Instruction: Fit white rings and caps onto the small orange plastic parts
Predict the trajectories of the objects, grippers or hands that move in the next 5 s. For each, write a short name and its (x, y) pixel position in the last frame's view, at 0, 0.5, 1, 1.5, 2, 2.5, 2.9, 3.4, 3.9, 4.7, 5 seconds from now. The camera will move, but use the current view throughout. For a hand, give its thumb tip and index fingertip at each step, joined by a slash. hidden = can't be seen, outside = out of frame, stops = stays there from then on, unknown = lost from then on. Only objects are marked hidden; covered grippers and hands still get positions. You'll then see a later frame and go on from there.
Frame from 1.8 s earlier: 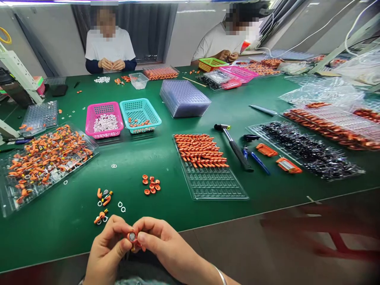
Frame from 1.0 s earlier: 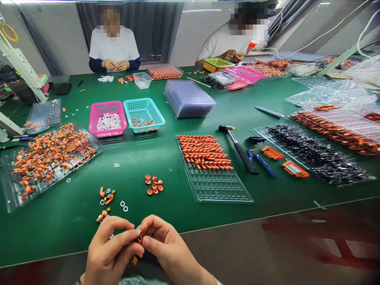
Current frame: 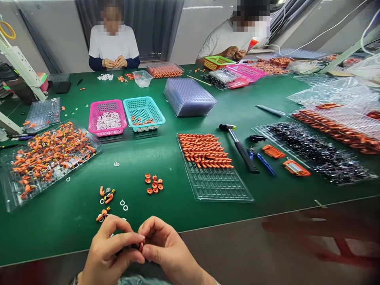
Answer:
orange plastic earbud shell: (141, 246) (142, 260) (137, 270) (134, 242) (136, 238) (138, 236) (137, 236) (138, 237) (137, 239) (136, 233) (136, 234)
left hand: (141, 252)/(144, 240) (144, 258)/(147, 257) (140, 266)/(144, 269) (130, 233)/(132, 222) (131, 230)/(132, 229) (138, 239)/(135, 239) (137, 239)/(133, 241) (140, 238)/(133, 235) (134, 240)/(138, 243) (131, 236)/(137, 236) (132, 237)/(138, 235)
right hand: (143, 254)/(144, 238) (143, 265)/(140, 262) (141, 275)/(142, 268) (136, 249)/(134, 236) (138, 246)/(137, 232) (138, 245)/(140, 228) (136, 246)/(139, 233) (138, 245)/(139, 239) (139, 257)/(137, 233) (146, 238)/(135, 237) (145, 238)/(136, 237)

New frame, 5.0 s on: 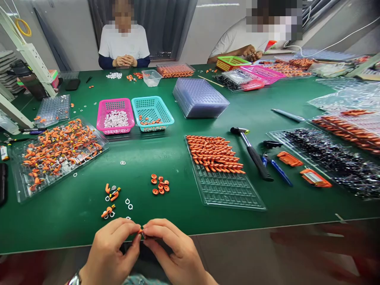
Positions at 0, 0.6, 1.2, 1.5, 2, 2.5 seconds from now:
orange plastic earbud shell: (141, 232) (144, 232) (143, 240) (143, 240) (143, 242) (145, 247)
left hand: (137, 235)/(143, 233) (139, 238)/(149, 237) (144, 232)/(139, 258) (145, 235)/(139, 262) (146, 240)/(139, 267) (146, 249)/(138, 273)
right hand: (150, 237)/(142, 235) (149, 237)/(144, 234) (148, 243)/(147, 240) (147, 245)/(146, 240) (149, 245)/(144, 243) (154, 252)/(144, 250)

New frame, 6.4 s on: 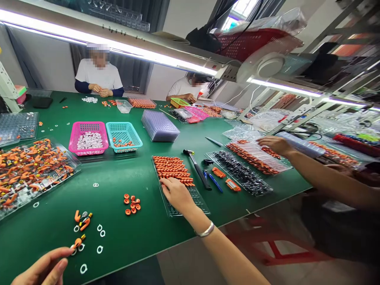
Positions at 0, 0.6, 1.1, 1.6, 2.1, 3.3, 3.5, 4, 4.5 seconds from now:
orange plastic earbud shell: (85, 224) (85, 224) (85, 224) (85, 224) (84, 230) (114, 258) (115, 273) hidden hidden
right hand: (163, 184)/(159, 183) (170, 181)/(165, 182) (168, 181)/(165, 179) (161, 178)/(157, 177) (87, 227)/(86, 229) (109, 257)/(105, 267) (110, 267)/(105, 280) outside outside

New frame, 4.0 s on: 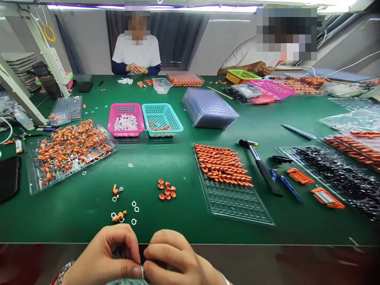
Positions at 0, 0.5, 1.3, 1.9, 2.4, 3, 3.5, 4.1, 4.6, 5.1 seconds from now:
orange plastic earbud shell: hidden hidden (189, 238) (167, 171) (172, 174) (163, 185) (184, 198) (185, 210) (186, 211) (177, 229)
handful of white round caps: hidden hidden hidden hidden (130, 119) (151, 162) (148, 186) (153, 188) (149, 184) (149, 184)
small white round cap: hidden hidden hidden hidden hidden hidden hidden hidden (149, 177) (158, 227)
left hand: (147, 275)/(135, 270) (143, 269)/(141, 284) (110, 250)/(122, 265) unknown
right hand: (149, 265)/(145, 273) (145, 274)/outside (173, 224)/(168, 228) (165, 169)/(162, 174) (167, 172)/(165, 175) (161, 177)/(160, 186) (175, 194)/(173, 201) (176, 207)/(173, 213) (175, 207)/(176, 214) (166, 225)/(168, 234)

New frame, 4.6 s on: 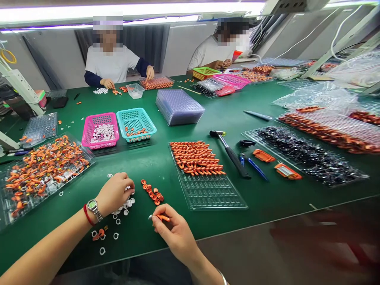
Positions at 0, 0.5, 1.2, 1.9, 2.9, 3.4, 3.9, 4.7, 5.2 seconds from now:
orange plastic earbud shell: (162, 218) (152, 240) (143, 250) (144, 251) (186, 225) (175, 227) (155, 244) (152, 252) (152, 248)
small white round cap: (128, 188) (136, 241) (129, 251) (131, 255) (174, 225) (162, 226) (142, 245) (139, 249) (140, 255)
small orange round cap: hidden (157, 203) (157, 203) (157, 203) (163, 201) (151, 211) (138, 246) (136, 250) (138, 256)
left hand: (132, 190)/(134, 193) (134, 250)/(137, 239) (135, 254)/(133, 250) (130, 260)/(126, 245) (164, 201)/(165, 204) (151, 215)/(154, 211) (140, 252)/(140, 244) (138, 257)/(137, 252) (138, 260)/(138, 257)
right hand: (151, 216)/(155, 222) (141, 238)/(145, 247) (134, 250)/(138, 259) (133, 252)/(136, 256) (175, 222)/(173, 225) (164, 225)/(164, 227) (143, 244)/(149, 249) (139, 251)/(145, 253) (135, 256)/(140, 258)

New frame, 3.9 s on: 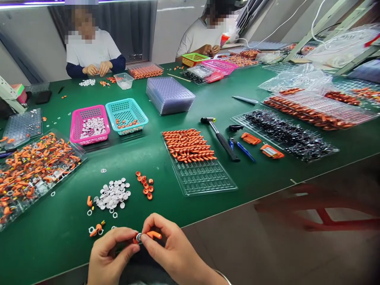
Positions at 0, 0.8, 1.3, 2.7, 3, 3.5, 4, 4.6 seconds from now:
orange plastic earbud shell: (152, 235) (149, 243) (149, 239) (140, 252) (142, 254) (142, 253) (142, 253) (136, 254)
small white round cap: (140, 237) (136, 242) (137, 248) hidden hidden hidden hidden hidden
small orange round cap: (135, 239) (133, 244) (135, 249) hidden hidden hidden hidden (131, 240)
left hand: (137, 244)/(137, 237) (136, 249)/(134, 246) (136, 253)/(136, 250) (140, 260)/(141, 249) (140, 258)/(141, 246) (136, 255)/(138, 256) (134, 252)/(142, 243) (131, 241)/(136, 230)
right hand: (140, 236)/(147, 240) (137, 244)/(143, 245) (132, 250)/(138, 251) (140, 256)/(140, 245) (143, 257)/(142, 243) (146, 253)/(146, 244) (144, 254)/(146, 245) (138, 263)/(138, 242)

